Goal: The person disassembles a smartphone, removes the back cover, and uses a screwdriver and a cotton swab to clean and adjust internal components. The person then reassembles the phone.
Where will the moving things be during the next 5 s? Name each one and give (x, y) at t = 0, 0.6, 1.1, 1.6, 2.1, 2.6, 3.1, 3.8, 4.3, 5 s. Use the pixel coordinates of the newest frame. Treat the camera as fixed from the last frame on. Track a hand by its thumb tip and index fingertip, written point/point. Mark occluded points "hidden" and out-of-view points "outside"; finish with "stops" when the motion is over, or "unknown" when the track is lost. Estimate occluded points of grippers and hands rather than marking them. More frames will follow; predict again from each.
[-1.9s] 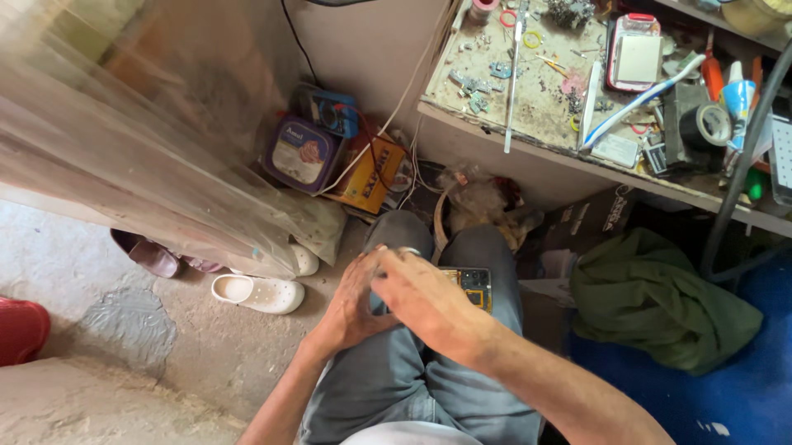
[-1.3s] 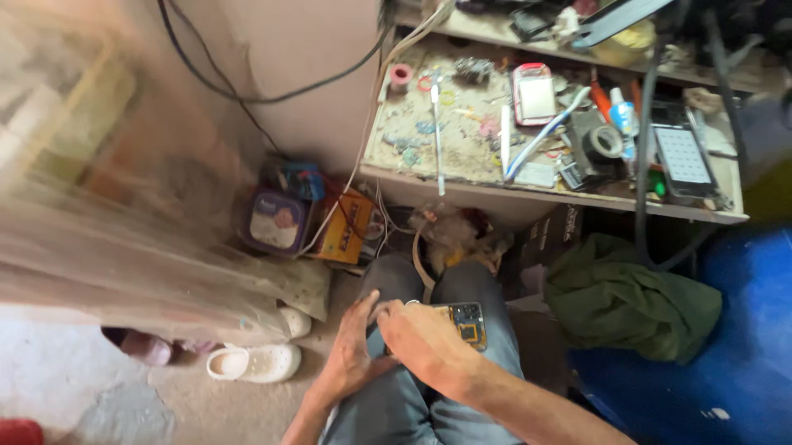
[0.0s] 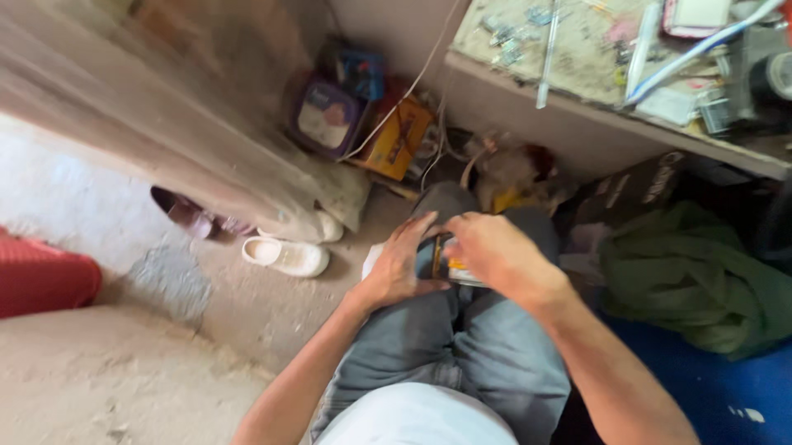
opened smartphone with orange flex cable: (470, 265) (472, 267) (485, 265) (485, 265) (485, 265) (485, 260) (487, 257) (494, 258) (493, 257) (480, 257)
small grey precision screwdriver: hidden hidden (499, 254) (580, 269) (519, 267) (462, 256) hidden hidden hidden hidden
left hand: (446, 288)/(433, 211) (439, 266)/(432, 223) (467, 259)/(466, 249) (605, 57)/(596, 58) (473, 258)/(482, 188) (444, 284)/(433, 209) stops
right hand: (451, 254)/(444, 235) (467, 254)/(457, 242) (506, 261)/(500, 247) (573, 278)/(580, 259) (510, 275)/(516, 262) (460, 263)/(462, 252) (457, 265)/(446, 254) (441, 256)/(443, 244) (447, 261)/(443, 246) (458, 256)/(452, 241)

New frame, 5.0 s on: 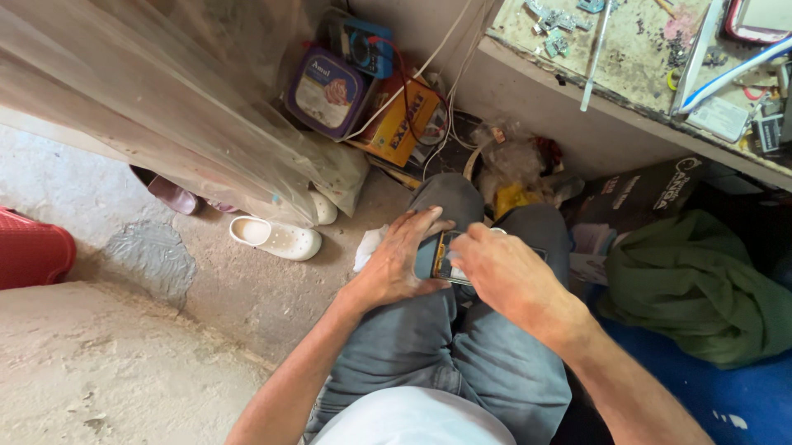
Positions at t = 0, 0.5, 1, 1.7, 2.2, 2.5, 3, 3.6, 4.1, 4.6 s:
small grey precision screwdriver: hidden (485, 248) (471, 256) (473, 256) (469, 258) (468, 258) (460, 274) hidden hidden hidden
right hand: (460, 268)/(455, 250) (484, 257)/(479, 241) (469, 262)/(466, 248) (472, 261)/(470, 248) (466, 263)/(464, 251) (468, 263)/(464, 252) (460, 281)/(456, 270) (436, 281)/(437, 270) (461, 289)/(454, 276) (461, 289)/(448, 275)

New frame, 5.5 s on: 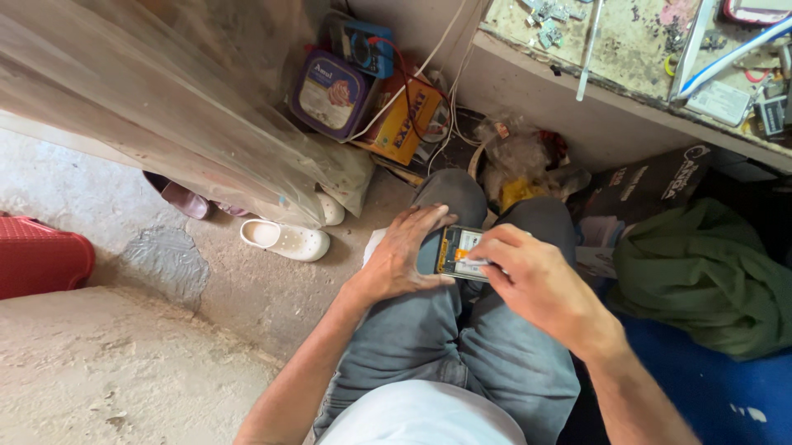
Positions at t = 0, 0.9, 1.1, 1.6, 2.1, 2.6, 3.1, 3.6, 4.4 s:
small grey precision screwdriver: (478, 261) (542, 264) (572, 263) (584, 280) (579, 275) (577, 275) (576, 277) (585, 270) (585, 266)
left hand: (451, 285)/(446, 206) (485, 261)/(492, 255) (508, 224)/(513, 211) (630, 47)/(631, 35) (614, 9)/(611, 16) (530, 1)/outside outside outside outside
right hand: (485, 272)/(474, 256) (537, 278)/(539, 258) (566, 277)/(570, 257) (583, 291)/(584, 273) (577, 285)/(578, 266) (588, 282)/(578, 268) (586, 275)/(577, 266) (594, 260)/(585, 256) (597, 256)/(588, 254)

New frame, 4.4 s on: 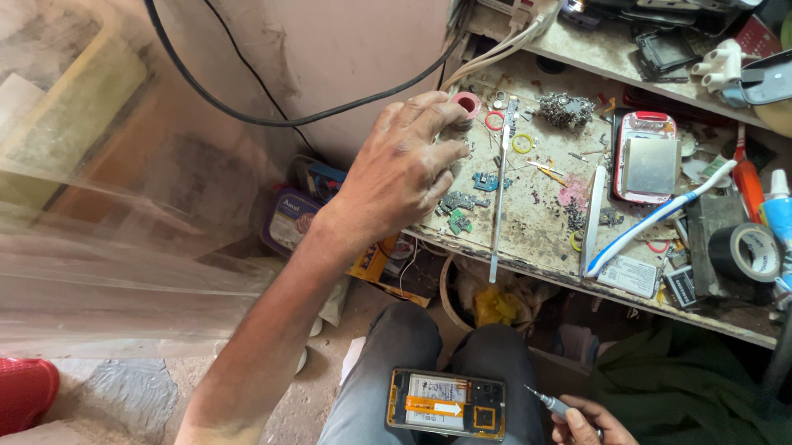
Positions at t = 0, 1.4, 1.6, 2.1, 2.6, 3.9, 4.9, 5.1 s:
small grey precision screwdriver: (559, 407) (561, 411) (563, 413) (561, 411) (563, 413) (559, 414) (574, 425) (595, 440)
left hand: (456, 172)/(466, 149) (464, 147)/(464, 153) (463, 136)/(453, 146) (466, 162)/(464, 164) (468, 143)/(463, 144) (497, 140)/(478, 111) (467, 206)/(468, 169) (392, 310)/(398, 295)
right hand: (568, 396)/(561, 389) (570, 399)/(563, 393) (570, 402)/(563, 392) (571, 409)/(562, 393) (573, 412)/(566, 399) (563, 397)/(558, 387) (582, 435)/(575, 415) outside/(596, 427)

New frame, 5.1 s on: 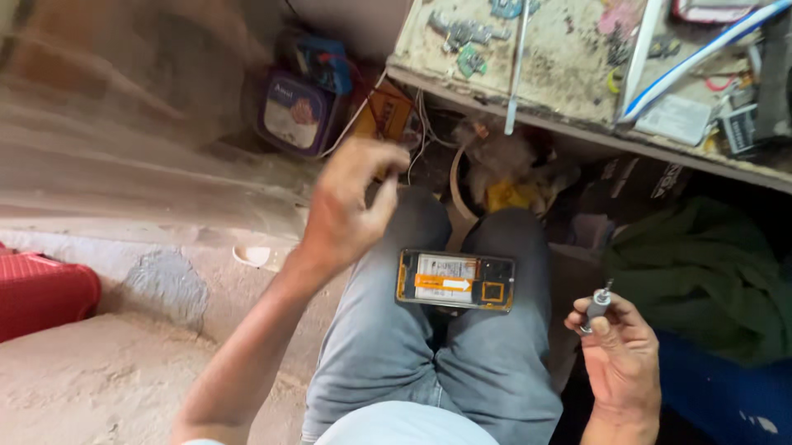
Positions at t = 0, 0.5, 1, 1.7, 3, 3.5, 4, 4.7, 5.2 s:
small grey precision screwdriver: (596, 307) (571, 321) (457, 312) (431, 305) (417, 301) (412, 296) (406, 291) (538, 293) (533, 295)
left hand: (391, 178)/(397, 158) (359, 279)/(363, 259) (394, 318)/(385, 261) (391, 316)/(384, 263) (388, 316)/(382, 267) (388, 317)/(383, 268) (386, 317)/(381, 268) (399, 323)/(395, 259) (408, 319)/(405, 236)
right hand: (599, 319)/(599, 296) (569, 335)/(567, 312) (451, 319)/(457, 300) (421, 310)/(426, 291) (419, 307)/(406, 290) (397, 302)/(395, 286) (411, 298)/(393, 287) (533, 305)/(531, 286) (505, 296)/(512, 283)

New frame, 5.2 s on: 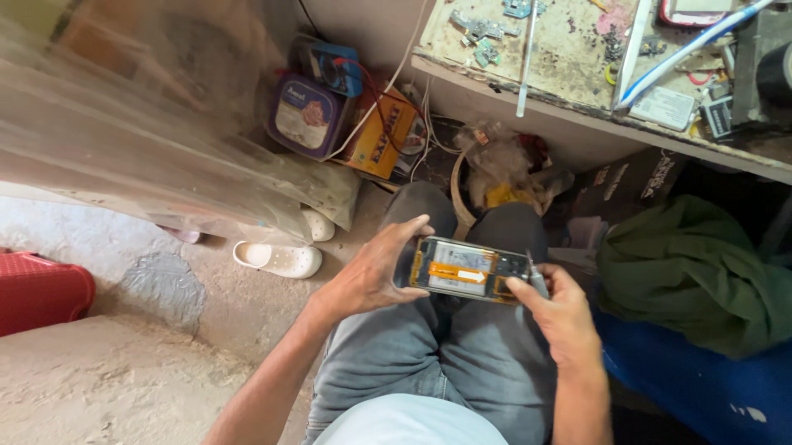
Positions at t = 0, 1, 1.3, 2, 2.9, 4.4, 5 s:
opened smartphone with orange flex cable: (469, 271) (645, 59) (627, 65) (651, 172) (432, 300) (415, 292) (430, 306)
small grey precision screwdriver: (537, 279) hidden hidden hidden (719, 195) (711, 91) (711, 91)
long thin metal scalpel: (528, 49) (528, 49) (528, 49) (528, 49) (528, 49) (550, 40) (627, 146)
left hand: (423, 296)/(424, 213) (420, 278)/(415, 235) (421, 272)/(419, 237) (429, 268)/(428, 229) (425, 345)/(422, 267) (398, 332)/(400, 263) (406, 343)/(423, 273)
right hand: (511, 280)/(517, 270) (648, 110)/(704, 100) (642, 120)/(686, 105) (712, 211)/(688, 215) (677, 208)/(711, 168) (554, 66)/(566, 28) (604, 209)/(586, 211)

